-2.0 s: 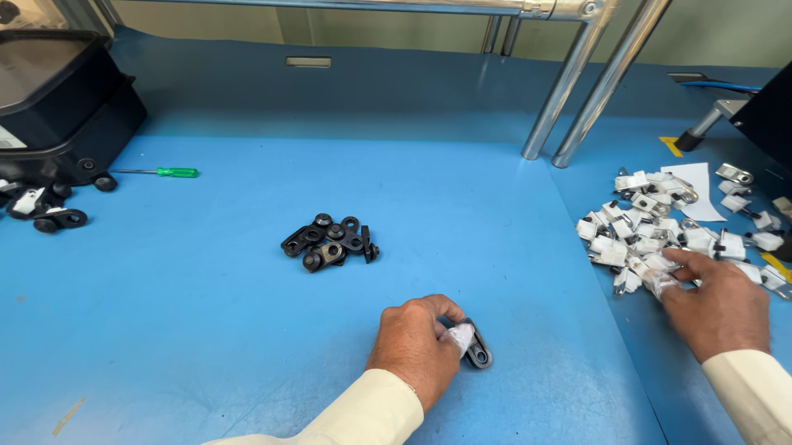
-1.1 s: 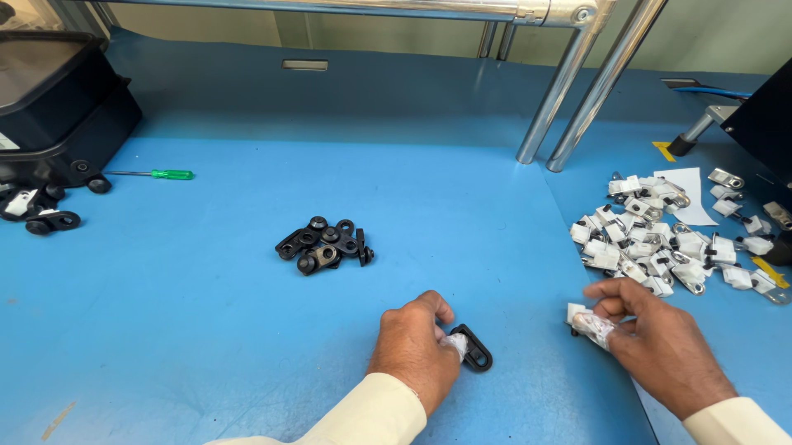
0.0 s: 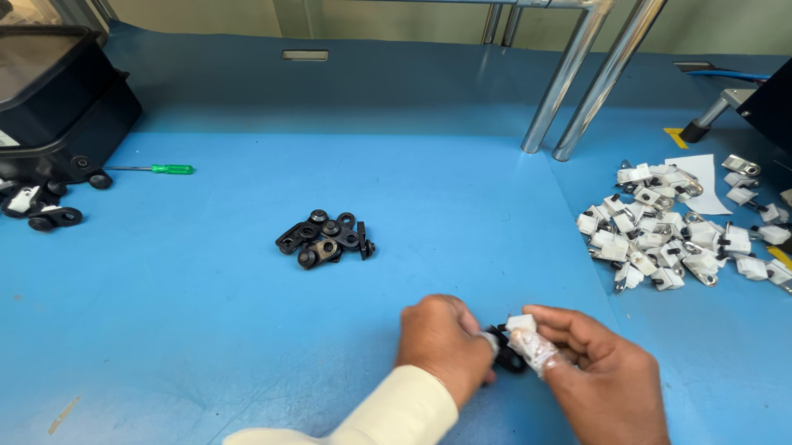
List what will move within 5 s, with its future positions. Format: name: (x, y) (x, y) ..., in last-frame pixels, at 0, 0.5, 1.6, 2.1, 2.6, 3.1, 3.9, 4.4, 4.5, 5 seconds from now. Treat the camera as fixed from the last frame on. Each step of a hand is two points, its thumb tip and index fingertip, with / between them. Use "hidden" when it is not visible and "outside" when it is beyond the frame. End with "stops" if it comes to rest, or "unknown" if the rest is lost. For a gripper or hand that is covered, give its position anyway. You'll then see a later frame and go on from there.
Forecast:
black oval rubber cover: (506, 352) (507, 362) (496, 360) (496, 360) (486, 338) (483, 341) (488, 351) (456, 330) (451, 325) (471, 332)
white plastic switch with metal tab: (521, 326) (515, 335) (501, 342) (500, 336) (495, 340) (493, 344) (496, 341) (467, 323) (463, 316) (478, 322)
left hand: (482, 339)/(476, 346) (489, 349)/(477, 357) (483, 361)/(483, 340) (473, 349)/(476, 339) (480, 356)/(468, 350) (472, 356)/(469, 341) (475, 376)/(478, 362) (475, 351)/(451, 314) (460, 343)/(448, 306) (477, 359)/(469, 315)
right hand: (537, 350)/(532, 313) (526, 357)/(528, 319) (518, 359)/(508, 324) (522, 347)/(505, 329) (504, 352)/(499, 334) (501, 358)/(501, 335) (513, 330)/(500, 334) (488, 320)/(478, 314) (496, 317)/(485, 311) (498, 327)/(488, 338)

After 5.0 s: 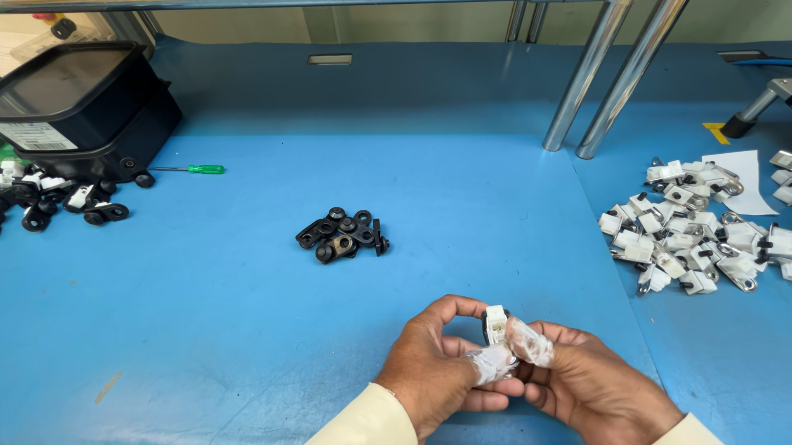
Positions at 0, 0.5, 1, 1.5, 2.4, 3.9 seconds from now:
black oval rubber cover: (489, 334) (482, 329) (477, 326) (478, 327) (473, 318) (504, 337)
white plastic switch with metal tab: (496, 324) (490, 327) (487, 319) (487, 322) (483, 313) (524, 347)
left hand: (493, 361)/(487, 316) (489, 350)/(481, 311) (471, 354)/(476, 311) (482, 354)/(481, 312) (494, 337)/(476, 308) (511, 352)/(518, 336)
right hand: (518, 329)/(508, 340) (526, 351)/(509, 339) (518, 342)/(503, 348) (516, 331)/(496, 346) (522, 335)/(504, 335) (556, 355)/(540, 351)

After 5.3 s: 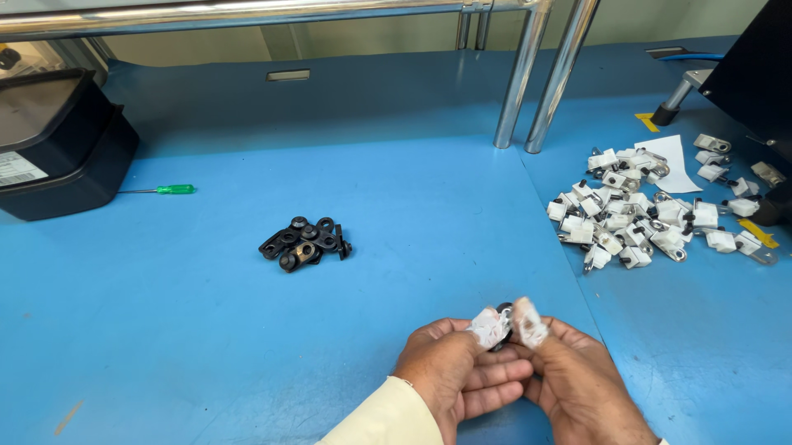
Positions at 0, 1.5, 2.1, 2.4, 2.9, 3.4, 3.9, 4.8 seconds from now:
black oval rubber cover: (504, 321) (491, 308) (495, 311) (499, 317) (480, 308) (441, 299) (263, 285) hidden
white plastic switch with metal tab: (501, 321) (488, 313) (491, 313) (509, 315) (484, 302) (437, 296) (261, 277) hidden
left hand: (480, 337)/(493, 332) (479, 316)/(480, 322) (485, 316)/(482, 316) (506, 343)/(484, 292) (478, 337)/(467, 293) (432, 322)/(437, 289) (257, 307)/(248, 279) (310, 229)/(320, 211)
right hand: (532, 311)/(513, 333) (521, 324)/(498, 331) (524, 309)/(505, 313) (539, 318)/(519, 315) (514, 296)/(503, 297) (475, 268)/(457, 285) (445, 303)/(437, 303) (377, 245)/(385, 230)

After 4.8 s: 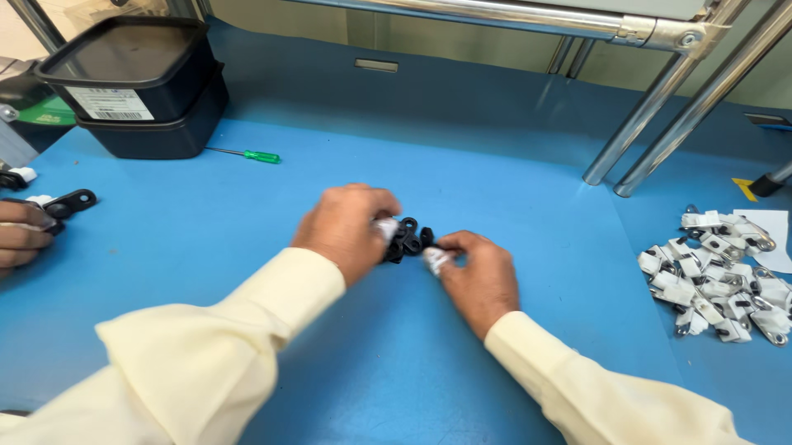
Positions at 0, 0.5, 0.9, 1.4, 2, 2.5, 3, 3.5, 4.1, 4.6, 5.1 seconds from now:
black oval rubber cover: (427, 241) (536, 353) (555, 395) (556, 387) (562, 413) (568, 419) (571, 420) (566, 423) (581, 418) (583, 423) (596, 420)
white plastic switch with metal tab: (733, 331) (733, 331) (733, 331) (724, 337) (720, 345) (720, 344) (718, 362) (694, 372) (638, 383) (615, 391) (603, 388)
left hand: (376, 226)/(389, 211) (512, 346)/(513, 333) (513, 385)/(510, 389) (509, 383)/(514, 378) (527, 396)/(526, 387) (537, 399)/(524, 398) (537, 398)/(525, 399) (523, 403)/(521, 396) (538, 389)/(527, 392) (539, 400)/(531, 399) (538, 393)/(532, 399)
right hand: (434, 256)/(444, 242) (545, 368)/(525, 335) (741, 358)/(739, 323) (728, 368)/(719, 323) (727, 374)/(712, 327) (716, 372)/(716, 332) (703, 387)/(697, 341) (693, 399)/(693, 355) (628, 400)/(631, 361) (586, 404)/(605, 365) (588, 408)/(591, 368)

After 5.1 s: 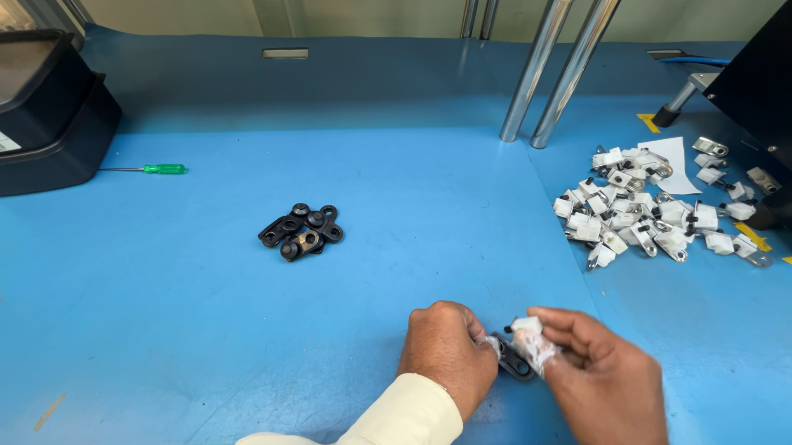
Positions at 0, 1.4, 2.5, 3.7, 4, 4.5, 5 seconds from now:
black oval rubber cover: (512, 358) (501, 361) (502, 365) (486, 353) stops
white plastic switch with metal tab: (526, 328) (503, 340) (504, 341) (497, 340) stops
left hand: (486, 345)/(482, 351) (486, 354)/(484, 343) (472, 342)/(477, 338) (487, 362)/(479, 336) (479, 355)/(480, 333) (487, 356)/(475, 349) (480, 363)/(469, 343)
right hand: (536, 348)/(535, 311) (522, 363)/(508, 325) (524, 366)/(505, 330) (518, 360)/(505, 331) (524, 354)/(507, 330) (514, 351)/(499, 329) (509, 333)/(496, 324)

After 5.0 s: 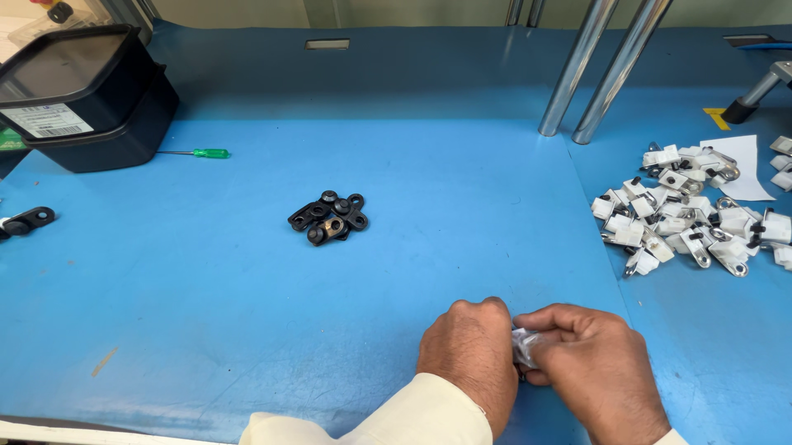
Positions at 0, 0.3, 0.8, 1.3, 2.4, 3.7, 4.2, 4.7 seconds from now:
black oval rubber cover: (511, 357) (511, 356) (511, 350) (496, 331) (504, 337) (501, 333) (493, 307) (498, 312)
white plastic switch with metal tab: (521, 339) (519, 344) (520, 340) (505, 324) (516, 323) (515, 329) (505, 300) (507, 308)
left hand: (501, 366)/(491, 344) (491, 367)/(491, 345) (503, 373)/(498, 353) (502, 355)/(499, 307) (503, 372)/(521, 306) (484, 367)/(509, 313) (482, 334)/(494, 282) (491, 340)/(501, 293)
right hand: (536, 339)/(522, 328) (540, 335)/(525, 333) (540, 342)/(530, 331) (543, 353)/(536, 320) (529, 335)/(520, 347) (534, 346)/(518, 342) (541, 351)/(528, 332) (531, 334)/(515, 337)

